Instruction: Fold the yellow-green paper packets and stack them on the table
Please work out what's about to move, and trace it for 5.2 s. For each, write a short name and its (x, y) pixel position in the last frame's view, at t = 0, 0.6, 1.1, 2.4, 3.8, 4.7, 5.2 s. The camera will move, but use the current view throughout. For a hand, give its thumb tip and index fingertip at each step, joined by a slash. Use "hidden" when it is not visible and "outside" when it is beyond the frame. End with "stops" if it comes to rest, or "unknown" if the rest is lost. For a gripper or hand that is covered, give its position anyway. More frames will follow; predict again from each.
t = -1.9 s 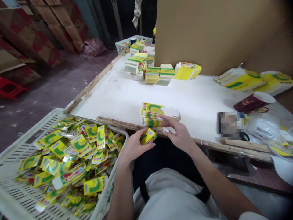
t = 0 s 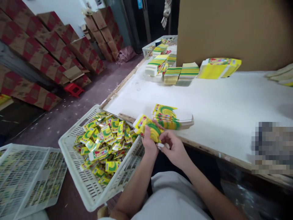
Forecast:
yellow-green paper packet: (149, 128) (160, 131) (166, 137) (166, 137) hidden hidden hidden
yellow-green paper packet: (168, 112) (168, 112) (168, 112) (168, 112) (148, 130) (152, 132) (163, 135)
left hand: (144, 124)/(155, 122) (152, 127)/(151, 125) (171, 148)/(165, 130) (163, 145)/(165, 131) (144, 126)/(155, 123) (148, 128)/(148, 131) (164, 148)/(158, 126)
right hand: (159, 144)/(160, 140) (171, 136)/(170, 136) (173, 140)/(174, 130) (172, 146)/(163, 137) (162, 142)/(161, 134) (161, 140)/(160, 140) (167, 142)/(159, 140)

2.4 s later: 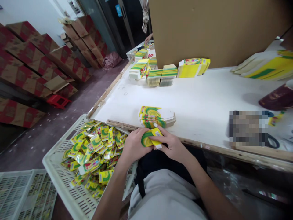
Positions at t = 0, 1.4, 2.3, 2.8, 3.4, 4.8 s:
yellow-green paper packet: (155, 113) (133, 133) (138, 135) (147, 135) (155, 139) hidden
left hand: (150, 146)/(150, 132) (128, 130)/(139, 126) (133, 132)/(134, 135) (149, 148)/(142, 128) (154, 147)/(152, 134) (118, 135)/(107, 128)
right hand: (158, 145)/(148, 138) (148, 143)/(145, 136) (147, 141)/(145, 141) (151, 142)/(143, 142) (151, 137)/(151, 124) (161, 117)/(155, 110)

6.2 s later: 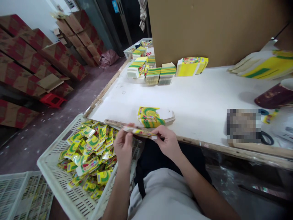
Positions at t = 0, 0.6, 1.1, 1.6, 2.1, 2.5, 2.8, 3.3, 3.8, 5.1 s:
yellow-green paper packet: (140, 132) (156, 140) (149, 137) (148, 137) (137, 135) hidden hidden hidden hidden hidden
yellow-green paper packet: (153, 114) (153, 114) (153, 114) (153, 114) (153, 114) (153, 114) (149, 111) (126, 135) (127, 136) (157, 139)
left hand: (130, 133)/(128, 129) (157, 148)/(152, 131) (155, 145)/(151, 132) (149, 144)/(147, 130) (136, 140)/(130, 129) (126, 133)/(118, 126) (140, 136)/(137, 128) (114, 135)/(131, 130) (111, 135)/(128, 133) (158, 146)/(151, 130)
right hand: (154, 136)/(150, 136) (155, 133)/(157, 118) (149, 144)/(145, 125) (155, 141)/(145, 130) (149, 141)/(142, 128) (159, 115)/(154, 111) (161, 116)/(155, 110) (137, 153)/(139, 142) (142, 147)/(135, 145) (150, 139)/(145, 129)

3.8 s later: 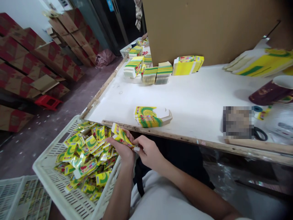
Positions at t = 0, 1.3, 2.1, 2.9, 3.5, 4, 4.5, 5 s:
yellow-green paper packet: (124, 137) (153, 139) (147, 138) (149, 143) hidden hidden hidden hidden
yellow-green paper packet: (151, 112) (151, 112) (151, 112) (151, 112) (151, 112) (141, 116) (137, 134) (140, 133)
left hand: (108, 136)/(126, 134) (156, 146)/(149, 130) (148, 141)/(145, 129) (149, 151)/(150, 138) (113, 131)/(92, 126) (142, 132)/(137, 123) (124, 130)/(135, 128) (139, 137)/(124, 120)
right hand: (140, 148)/(133, 145) (148, 139)/(143, 129) (152, 140)/(145, 124) (153, 151)/(143, 140) (159, 116)/(154, 106) (152, 124)/(148, 116) (140, 147)/(142, 136) (155, 134)/(146, 134)

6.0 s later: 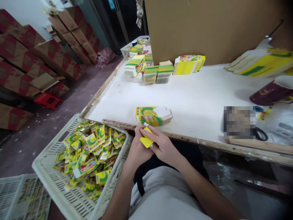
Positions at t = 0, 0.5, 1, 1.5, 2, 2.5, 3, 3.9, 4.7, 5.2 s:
yellow-green paper packet: (146, 138) (148, 137) (110, 128) hidden hidden hidden hidden hidden hidden hidden
yellow-green paper packet: (152, 112) (152, 112) (152, 112) (152, 112) (148, 113) (148, 114) (148, 114) (136, 122) (123, 136) (136, 129)
left hand: (153, 144)/(149, 130) (150, 144)/(149, 131) (120, 132)/(108, 125) (134, 131)/(123, 121) (143, 134)/(140, 125) (146, 134)/(143, 126) (146, 134)/(144, 127) (140, 131)/(140, 122) (117, 131)/(129, 129) (128, 127)/(134, 124)
right hand: (150, 143)/(141, 129) (157, 140)/(147, 138) (150, 137)/(148, 120) (156, 113)/(152, 107) (156, 116)/(151, 112) (156, 118)/(151, 113) (158, 118)/(155, 112) (150, 131)/(145, 120) (138, 150)/(133, 139) (143, 137)/(142, 130)

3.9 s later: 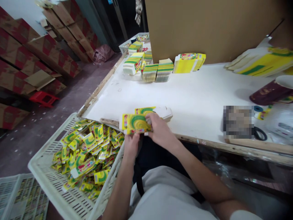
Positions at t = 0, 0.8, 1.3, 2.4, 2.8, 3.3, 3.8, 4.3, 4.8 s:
yellow-green paper packet: (136, 123) (123, 137) (138, 131) (143, 141) (141, 130) (141, 131) (141, 132) (141, 133) (145, 133)
left hand: (140, 131)/(140, 121) (116, 131)/(129, 129) (127, 127)/(134, 123) (151, 146)/(151, 140) (149, 138)/(147, 129) (154, 139)/(149, 129) (155, 140)/(150, 129) stops
right hand: (150, 131)/(145, 119) (138, 150)/(132, 139) (143, 137)/(142, 130) (151, 138)/(147, 139) (155, 131)/(148, 119) (151, 131)/(150, 118) (156, 130)/(155, 114) (156, 130)/(154, 119) (160, 127)/(156, 122)

